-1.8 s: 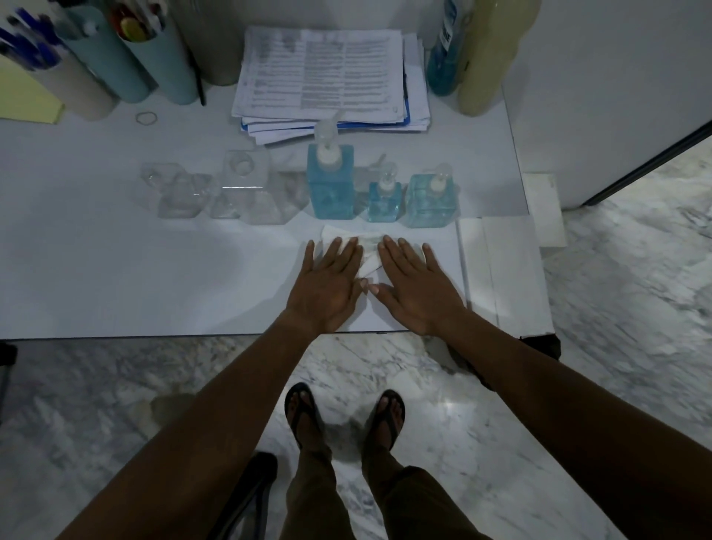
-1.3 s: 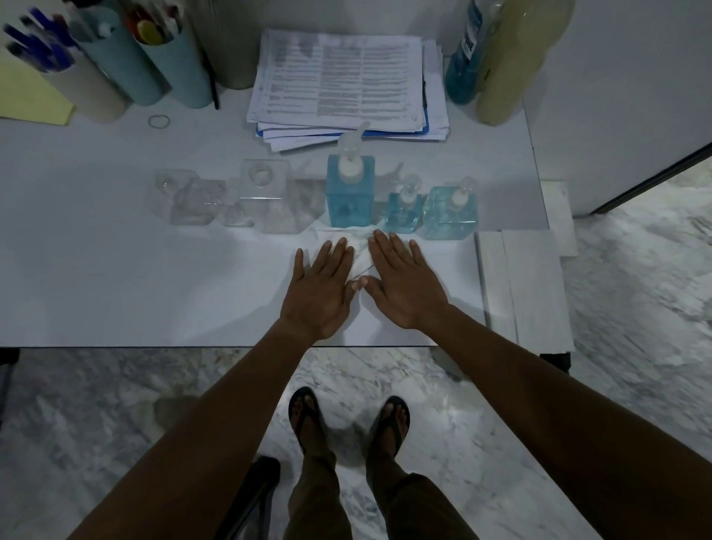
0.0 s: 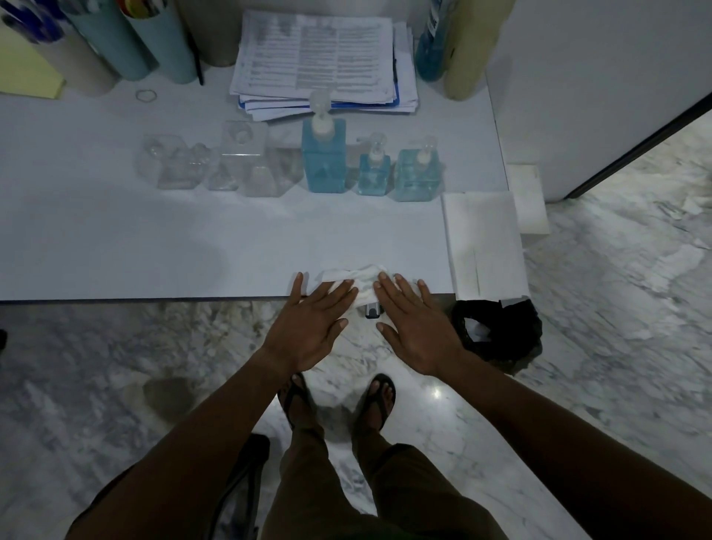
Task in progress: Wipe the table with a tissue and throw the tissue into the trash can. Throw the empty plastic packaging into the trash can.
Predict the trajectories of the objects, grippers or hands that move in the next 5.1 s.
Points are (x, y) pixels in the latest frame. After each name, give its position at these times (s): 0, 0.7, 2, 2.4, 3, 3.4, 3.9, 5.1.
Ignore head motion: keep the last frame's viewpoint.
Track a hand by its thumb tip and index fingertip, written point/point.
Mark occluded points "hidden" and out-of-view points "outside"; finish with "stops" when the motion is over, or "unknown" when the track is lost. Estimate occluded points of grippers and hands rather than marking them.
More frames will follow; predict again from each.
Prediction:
white tissue: (356, 282) (306, 271) (369, 280) (377, 324) (531, 329) (580, 316) (533, 326) hidden
left hand: (344, 319)/(352, 290) (289, 295)/(288, 267) (339, 307)/(360, 282) (355, 323)/(365, 315) (492, 330)/(507, 312) (537, 282)/(525, 250) (529, 281)/(516, 255) (185, 176)/(175, 132)
right hand: (381, 323)/(382, 285) (327, 319)/(332, 274) (412, 316)/(398, 287) (399, 332)/(390, 325) (548, 330)/(555, 319) (601, 318)/(588, 316) (567, 332)/(564, 313) (217, 161)/(232, 99)

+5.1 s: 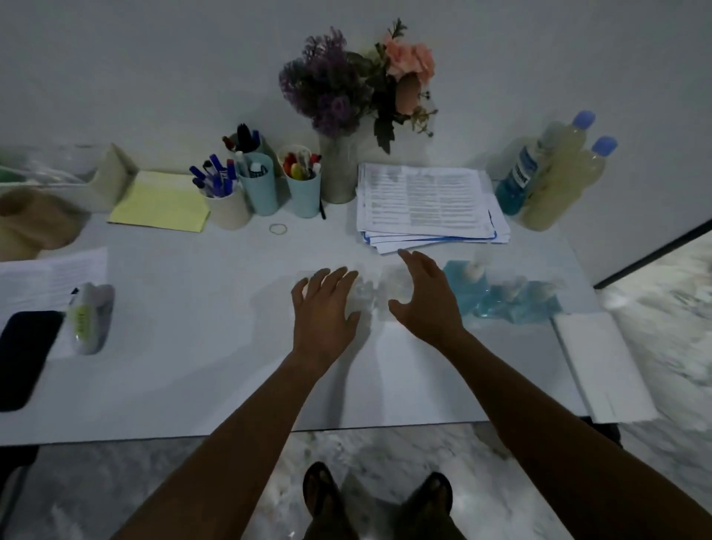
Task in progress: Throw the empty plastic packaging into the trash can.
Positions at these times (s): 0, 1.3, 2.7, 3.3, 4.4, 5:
medium empty clear plastic bottle: hidden (320, 301) (679, 464) (580, 421) hidden hidden
small empty clear plastic bottle: hidden (355, 303) outside (586, 435) hidden hidden
left hand: (356, 314)/(350, 278) (308, 317)/(311, 289) (684, 478)/(688, 441) (578, 428)/(581, 401) (509, 460)/(500, 412) (395, 362)/(380, 324)
right hand: (386, 302)/(403, 253) (361, 306)/(358, 285) outside (603, 444)/(608, 431) (584, 456)/(580, 416) (397, 316)/(413, 265)

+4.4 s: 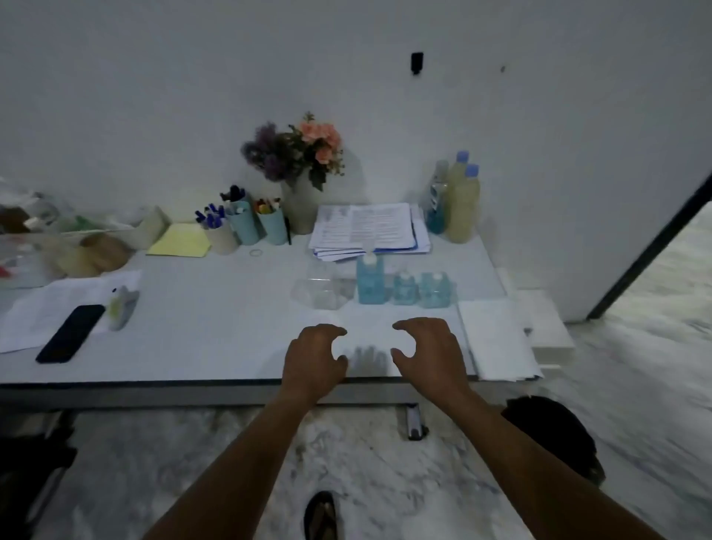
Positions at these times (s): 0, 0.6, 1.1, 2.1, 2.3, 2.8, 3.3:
large empty clear plastic bottle: (325, 287) (309, 273) (328, 295) (595, 406) (588, 382) (582, 398) (570, 405)
left hand: (345, 359)/(345, 330) (307, 325)/(304, 303) (318, 356)/(312, 323) (523, 378)/(528, 354) (515, 375)/(520, 357) (531, 370)/(526, 356) (530, 373)/(525, 360)
right hand: (394, 352)/(395, 327) (311, 292)/(326, 258) (328, 316)/(343, 286) (579, 426)/(614, 400) (576, 403)/(605, 381) (577, 418)/(595, 399) (567, 425)/(584, 399)

